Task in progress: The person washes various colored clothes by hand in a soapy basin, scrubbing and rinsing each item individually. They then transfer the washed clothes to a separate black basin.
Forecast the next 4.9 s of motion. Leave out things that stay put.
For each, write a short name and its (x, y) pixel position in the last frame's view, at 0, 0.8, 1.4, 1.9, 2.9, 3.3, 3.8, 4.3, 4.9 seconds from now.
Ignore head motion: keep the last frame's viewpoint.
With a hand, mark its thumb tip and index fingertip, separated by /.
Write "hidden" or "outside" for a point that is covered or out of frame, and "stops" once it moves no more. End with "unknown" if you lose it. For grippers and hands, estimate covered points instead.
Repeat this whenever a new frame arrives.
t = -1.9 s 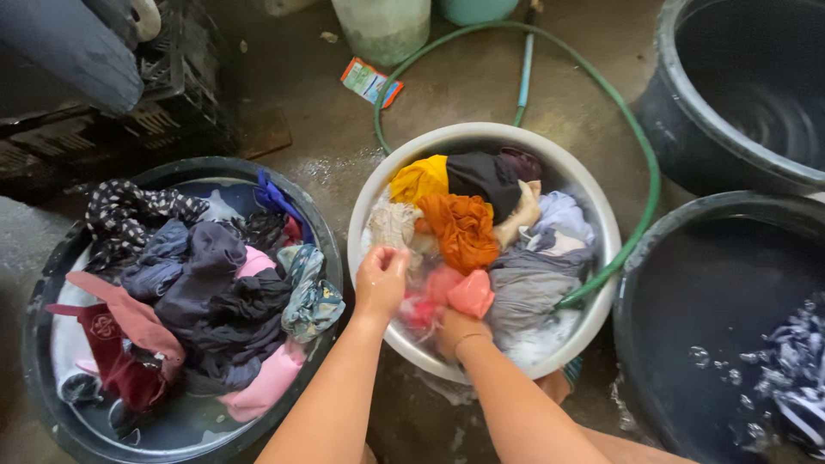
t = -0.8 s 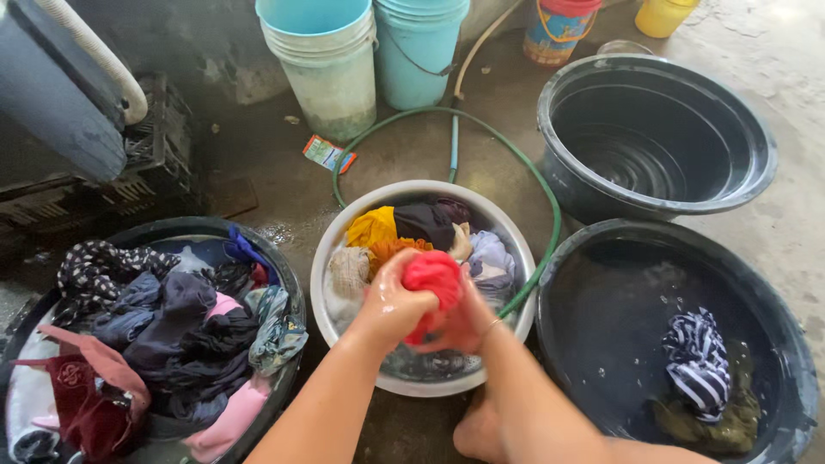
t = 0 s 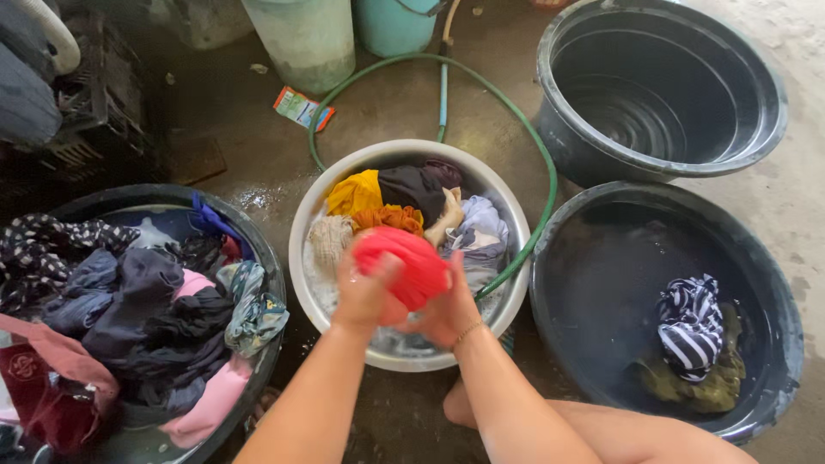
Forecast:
red garment: (402, 264) (401, 252) (473, 223) (670, 276) stops
orange garment: (391, 219) (391, 219) (391, 219) (391, 219) (320, 258) (355, 267) (363, 281) (320, 295) (354, 263)
left hand: (394, 258)/(391, 235) (420, 231)/(420, 245) (458, 229)/(464, 198) (335, 263)/(332, 256) (317, 255)/(318, 264) (373, 292)/(374, 286) (377, 279)/(379, 286) (358, 225)/(345, 224) (377, 316)/(379, 285)
right hand: (460, 255)/(408, 257) (379, 337)/(385, 321) (434, 285)/(432, 282) (468, 256)/(463, 232) (419, 235)/(426, 235) (384, 326)/(391, 292) (386, 292)/(382, 284) (409, 296)/(421, 291) (389, 308)/(398, 299)

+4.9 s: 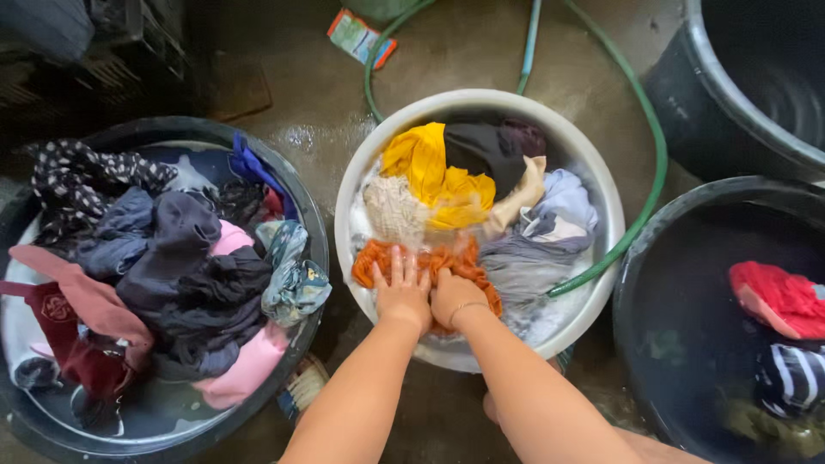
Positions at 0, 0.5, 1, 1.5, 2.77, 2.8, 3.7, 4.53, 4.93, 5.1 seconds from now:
orange garment: (428, 273) (440, 283) (486, 229) (425, 263) (530, 220) (512, 221) (449, 253) (441, 343) (493, 240) (493, 244)
left hand: (423, 305)/(427, 270) (404, 260)/(383, 237) (392, 244)/(389, 238) (426, 295)/(419, 251) (453, 229)/(451, 186) (462, 227)/(456, 174) (412, 221)/(452, 203) (530, 260)/(527, 274) (541, 285)/(525, 259) (553, 281)/(541, 261)
right hand: (435, 296)/(444, 285) (454, 238)/(460, 243) (599, 194)/(630, 121) (428, 307)/(443, 274) (750, 191)/(789, 153) (714, 204)/(768, 163) (536, 236)/(493, 228) (485, 436)/(508, 427) (419, 404)/(415, 381) (420, 378)/(417, 354)

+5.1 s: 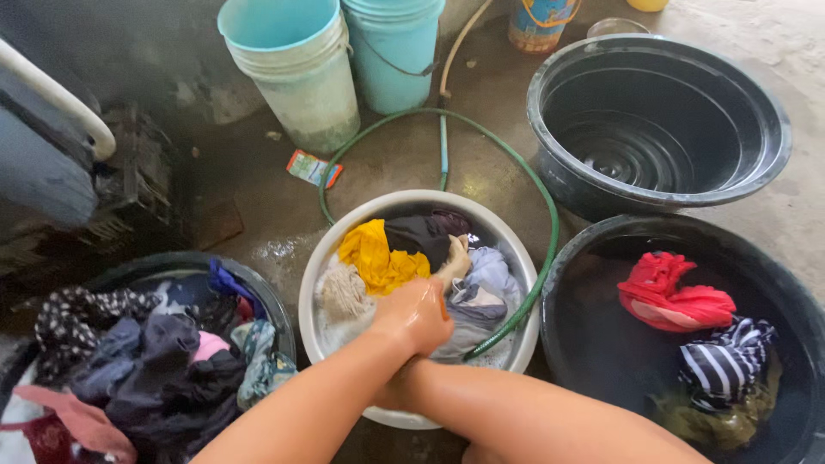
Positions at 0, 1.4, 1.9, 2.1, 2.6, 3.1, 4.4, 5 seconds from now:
orange garment: (436, 303) (676, 326) stops
yellow garment: (380, 256) (367, 308) (396, 273) (391, 301) (386, 305) (392, 284) (370, 293) (385, 306)
left hand: (450, 313)/(443, 301) (354, 318)/(373, 312) (281, 280)/(284, 294) (332, 318)/(326, 327) (388, 376)/(382, 362) (366, 305)/(371, 313) (376, 364)/(336, 303) (389, 310)/(386, 244)
right hand: (372, 419)/(369, 400) (387, 278)/(385, 273) (504, 192)/(501, 196) (450, 250)/(454, 248) (388, 346)/(387, 326) (391, 274)/(396, 241) (383, 263)/(380, 255) (404, 335)/(426, 273)

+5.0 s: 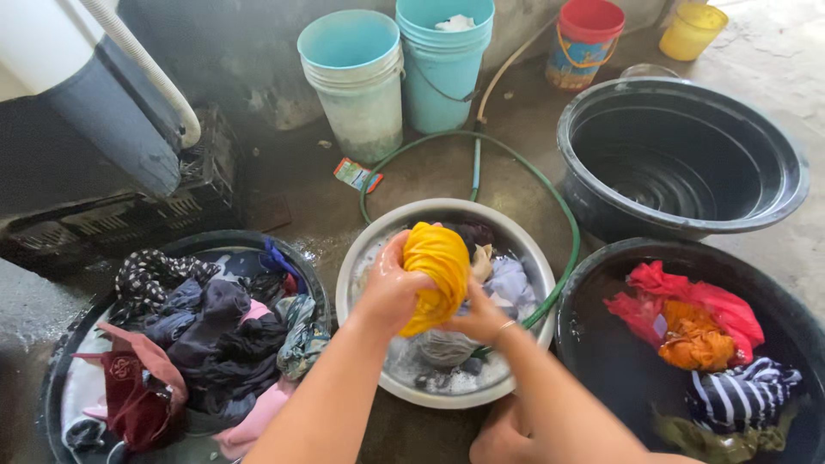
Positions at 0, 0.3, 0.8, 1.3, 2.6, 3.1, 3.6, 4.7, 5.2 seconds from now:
yellow garment: (433, 273) (424, 263) (424, 283) (440, 303) (567, 304) (729, 352) stops
grey and white garment: (449, 345) (449, 345) (449, 345) (449, 345) (449, 345) (471, 319) (423, 273) (428, 316) (417, 284)
left hand: (435, 278)/(435, 229) (352, 245)/(386, 230) (396, 258)/(397, 238) (398, 272)/(414, 268) (449, 267)/(449, 258) (385, 313)/(381, 316) (401, 304)/(412, 319) (411, 358)/(418, 326) (380, 298)/(382, 306)
right hand: (439, 317)/(461, 268) (471, 253)/(455, 238) (461, 304)/(449, 291) (460, 278)/(460, 266) (514, 322)/(514, 321) (435, 374)/(446, 338) (426, 249)/(443, 254) (446, 345)/(453, 319) (442, 258)/(439, 241)

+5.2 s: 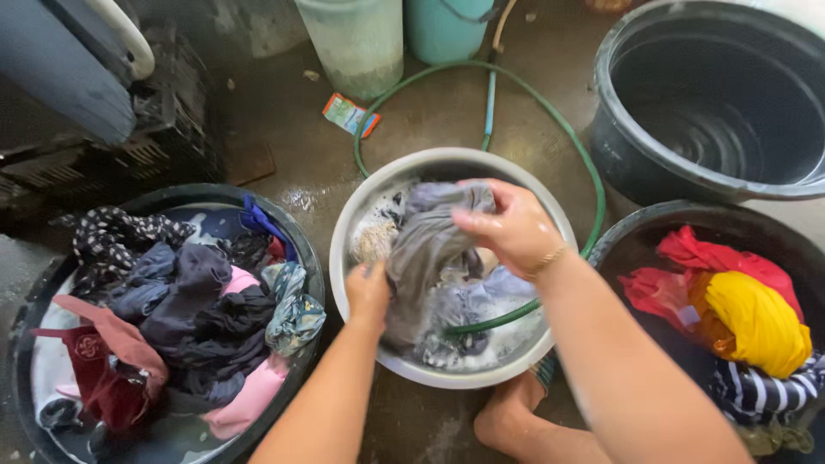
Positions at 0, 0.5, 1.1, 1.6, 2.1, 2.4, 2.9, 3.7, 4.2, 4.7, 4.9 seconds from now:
grey and white garment: (428, 251) (437, 279) (447, 279) (448, 227) (483, 235) (482, 231) (470, 251) (493, 254) (458, 250) (457, 245) (438, 282)
left hand: (380, 258)/(382, 266) (430, 303)/(415, 253) (416, 314)/(413, 276) (447, 277)/(407, 230) (477, 230)/(464, 183) (438, 226)/(448, 205) (421, 217)/(476, 223) (475, 239)/(470, 222) (431, 213)/(460, 214) (418, 203)/(470, 207) (433, 214)/(467, 221)
right hand: (460, 221)/(456, 199) (462, 315)/(462, 272) (475, 312)/(482, 276) (446, 218)/(452, 198) (512, 261)/(513, 257) (525, 209)/(481, 205) (532, 214)/(495, 203) (575, 223)/(504, 206) (482, 260)/(489, 234) (474, 275)/(482, 203) (442, 320)/(432, 303)

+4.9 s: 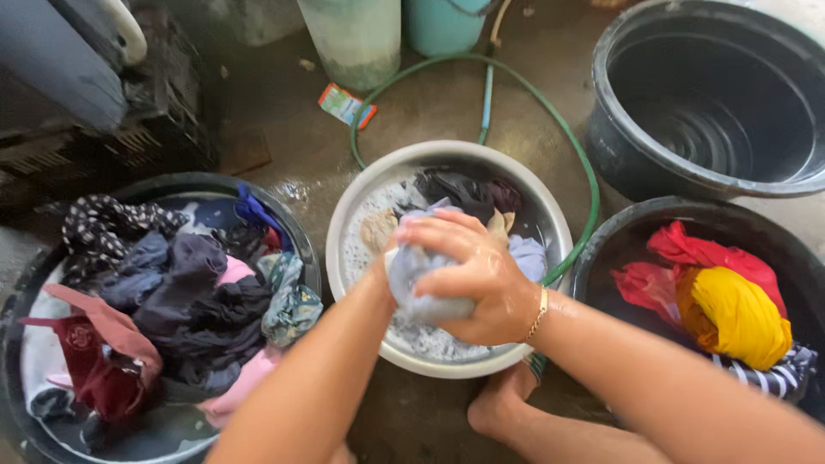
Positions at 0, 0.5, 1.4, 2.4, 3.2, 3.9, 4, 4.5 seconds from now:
grey and white garment: (428, 277) (442, 276) (659, 303) stops
navy garment with thin stripes: hidden hidden (465, 338) (421, 239) (433, 274) (439, 250) (427, 268) (418, 286)
left hand: (424, 210)/(457, 218) (466, 248)/(464, 245) (401, 300)/(394, 297) (303, 223)/(317, 230) (411, 330)/(400, 319) (378, 257)/(387, 244) (352, 258)/(363, 244) (396, 342)/(416, 306)
right hand: (430, 315)/(421, 298) (403, 349)/(406, 336) (464, 360)/(473, 333) (528, 206)/(549, 211) (422, 280)/(430, 284) (479, 202)/(490, 190) (480, 234)/(495, 218) (443, 322)/(436, 308)

